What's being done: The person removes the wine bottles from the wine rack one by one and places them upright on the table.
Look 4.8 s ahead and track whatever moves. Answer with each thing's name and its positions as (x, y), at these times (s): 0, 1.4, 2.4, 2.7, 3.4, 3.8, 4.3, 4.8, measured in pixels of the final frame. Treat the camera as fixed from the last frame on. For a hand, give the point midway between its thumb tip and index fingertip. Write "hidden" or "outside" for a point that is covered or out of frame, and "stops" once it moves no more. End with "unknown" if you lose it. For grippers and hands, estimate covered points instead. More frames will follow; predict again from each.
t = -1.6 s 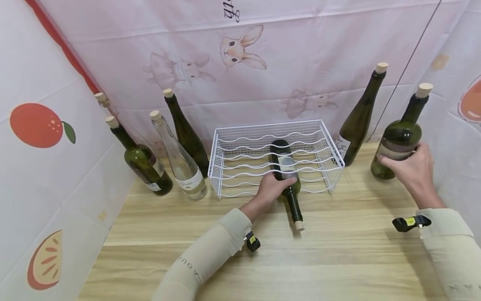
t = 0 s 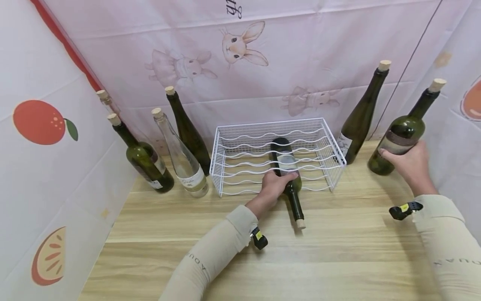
green wine bottle with brown and grey label: (287, 171) (291, 175) (287, 181) (286, 182) (284, 185) (282, 189) (277, 193) (275, 197)
left hand: (289, 174) (291, 175) (285, 178) (282, 179) (278, 184) (275, 187) (270, 191) (269, 195)
right hand: (385, 144) (387, 148) (398, 153) (398, 157) (386, 154) (374, 154) (361, 156) (345, 162)

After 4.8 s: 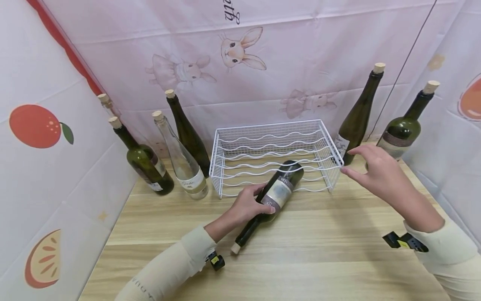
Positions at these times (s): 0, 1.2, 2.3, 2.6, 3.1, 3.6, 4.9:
green wine bottle with brown and grey label: (274, 197) (272, 204) (272, 214) (274, 217) (275, 218) (277, 215) (298, 203)
left hand: (268, 195) (263, 204) (267, 214) (268, 216) (270, 217) (272, 215) (255, 193)
right hand: (343, 163) (293, 191) (277, 207) (279, 210) (281, 213) (285, 211) (314, 202)

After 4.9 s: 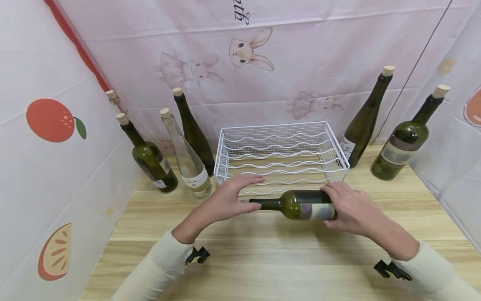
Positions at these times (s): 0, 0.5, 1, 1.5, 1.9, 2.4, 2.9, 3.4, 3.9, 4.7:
green wine bottle with brown and grey label: (302, 205) (314, 201) (325, 194) (338, 184) (351, 175) (369, 164) (377, 157) (377, 157) (377, 157) hidden
left hand: (260, 193) (247, 177) (233, 164) (225, 158) (221, 153) stops
right hand: (319, 204) (330, 202) (338, 199) (347, 193) (356, 188) (366, 174) (368, 169) stops

